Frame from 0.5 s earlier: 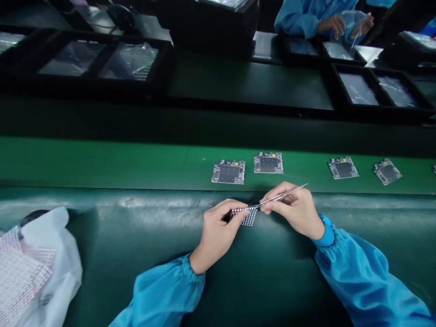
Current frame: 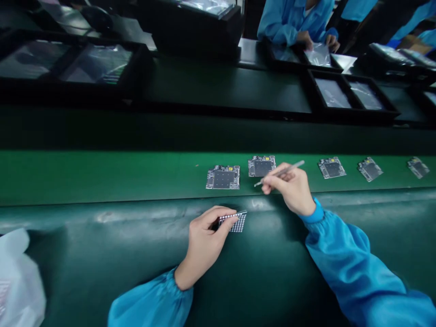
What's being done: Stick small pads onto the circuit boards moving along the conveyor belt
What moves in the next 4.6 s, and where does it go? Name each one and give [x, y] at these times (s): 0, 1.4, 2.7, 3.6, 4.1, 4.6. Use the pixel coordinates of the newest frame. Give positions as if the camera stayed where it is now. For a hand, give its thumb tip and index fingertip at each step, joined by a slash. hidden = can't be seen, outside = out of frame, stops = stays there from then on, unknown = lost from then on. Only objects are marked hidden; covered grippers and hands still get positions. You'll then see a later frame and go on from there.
metal tweezers: [279, 174] hidden [264, 196] [281, 156] [283, 164] [280, 179]
right hand: [264, 178]/[268, 178] [280, 162]/[270, 159] [250, 205]/[252, 211] [268, 159]/[271, 160] [275, 165]/[276, 167] [287, 174]/[277, 167]

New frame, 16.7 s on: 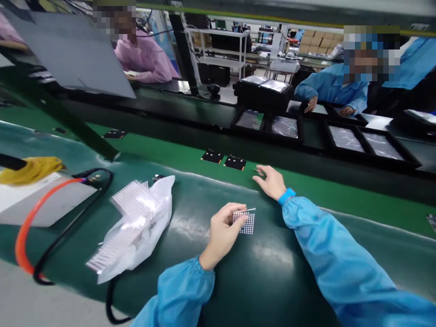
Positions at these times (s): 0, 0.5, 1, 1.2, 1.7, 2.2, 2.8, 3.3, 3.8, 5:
sheet of small dot pads: [245, 223] [245, 220] [244, 220] [243, 220] [245, 221] [248, 223] [297, 221] [301, 222] stops
metal tweezers: [260, 172] [288, 163] [251, 160] [239, 159] [235, 160] [231, 162] [342, 203] [334, 209] [331, 211] [329, 210]
small circuit board: [235, 163] [278, 171] [299, 182] stops
small circuit board: [213, 156] [213, 156] [220, 159] [219, 155] [230, 161] [235, 164] [308, 172] stops
left hand: [245, 216]/[246, 210] [246, 214]/[247, 210] [244, 214]/[246, 209] [245, 213]/[246, 209] [245, 214]/[247, 209] [249, 215]/[249, 210] [298, 218]/[299, 208] [302, 217]/[302, 213] stops
right hand: [256, 177]/[256, 169] [279, 170]/[279, 156] [227, 164]/[229, 154] [238, 164]/[238, 151] [237, 166]/[236, 153] [234, 169]/[229, 154] [335, 201]/[330, 202] [322, 211]/[322, 208] [320, 211]/[318, 213] [318, 210]/[317, 214]

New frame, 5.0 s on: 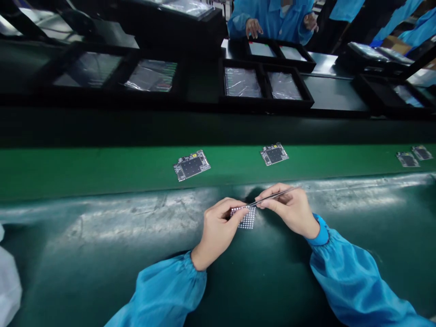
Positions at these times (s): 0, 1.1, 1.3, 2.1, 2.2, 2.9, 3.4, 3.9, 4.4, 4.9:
metal tweezers: [272, 196] [297, 141] [298, 141] [304, 143] [306, 142] [282, 180] [271, 191] [271, 183] [252, 147] [256, 149]
right hand: [259, 201]/[260, 205] [283, 142]/[288, 143] [284, 142]/[290, 143] [291, 144]/[296, 144] [292, 144]/[297, 145] [270, 185]/[274, 182] [256, 200]/[258, 199] [256, 186]/[259, 187] [238, 152]/[245, 150] [245, 155]/[249, 153]

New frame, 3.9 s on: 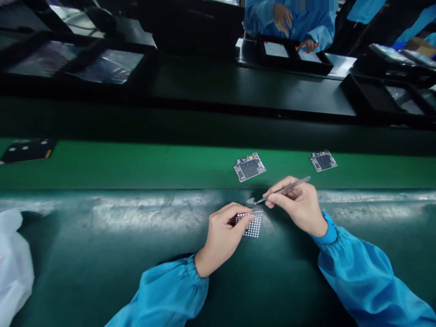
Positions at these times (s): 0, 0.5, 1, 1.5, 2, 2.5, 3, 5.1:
sheet of small dot pads: [251, 224] [250, 224] [250, 224] [250, 224] [249, 224] [251, 222] [254, 221] [203, 245]
metal tweezers: [283, 191] [262, 150] [267, 152] [275, 158] [278, 167] [269, 211] [275, 212] [299, 210]
left hand: [251, 214]/[253, 216] [250, 214]/[253, 218] [250, 215]/[253, 217] [250, 214]/[253, 217] [250, 214]/[252, 215] [252, 214]/[255, 213] [255, 218]/[257, 210] [202, 237]/[203, 228]
right hand: [266, 193]/[269, 194] [248, 155]/[255, 152] [254, 158]/[259, 156] [268, 160]/[263, 162] [273, 169]/[267, 167] [256, 216]/[255, 209] [261, 212]/[258, 210] [281, 205]/[278, 201]

